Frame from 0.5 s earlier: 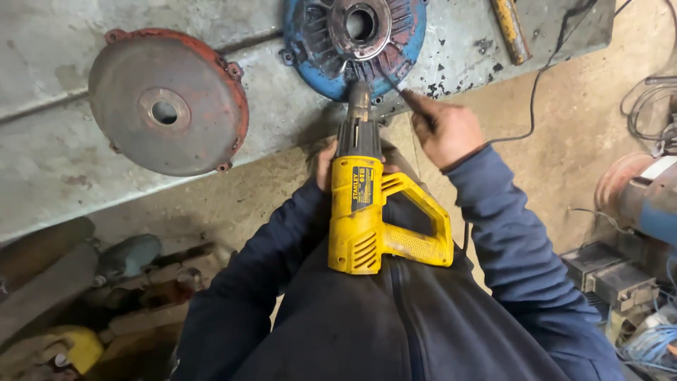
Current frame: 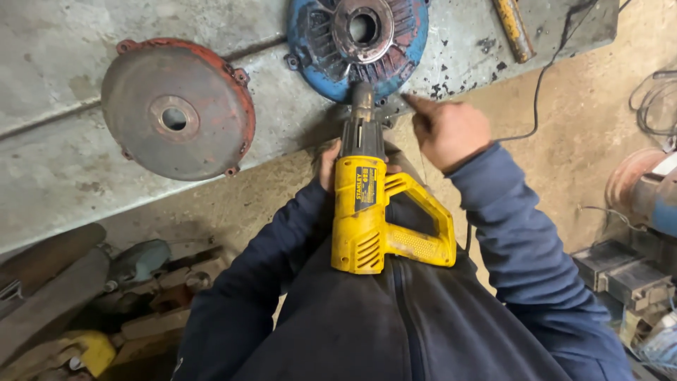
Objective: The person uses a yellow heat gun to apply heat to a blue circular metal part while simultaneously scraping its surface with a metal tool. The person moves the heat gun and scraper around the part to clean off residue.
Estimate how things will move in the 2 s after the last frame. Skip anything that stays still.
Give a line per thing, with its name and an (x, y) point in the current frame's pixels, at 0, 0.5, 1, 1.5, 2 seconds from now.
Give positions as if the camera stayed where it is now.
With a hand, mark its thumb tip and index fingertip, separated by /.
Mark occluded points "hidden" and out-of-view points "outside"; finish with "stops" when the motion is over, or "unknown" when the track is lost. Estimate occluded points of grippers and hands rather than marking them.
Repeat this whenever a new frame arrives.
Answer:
metal scraper tool: (403, 96) (390, 100) (394, 110) (417, 115) (398, 107)
left hand: (333, 137)/(385, 153) (329, 136)/(374, 144) (330, 138)/(375, 146) (319, 141)/(377, 154) (338, 140)/(391, 162)
right hand: (414, 119)/(401, 95) (408, 129)/(394, 105) (391, 157)/(395, 111) (435, 123)/(421, 109) (416, 129)/(405, 108)

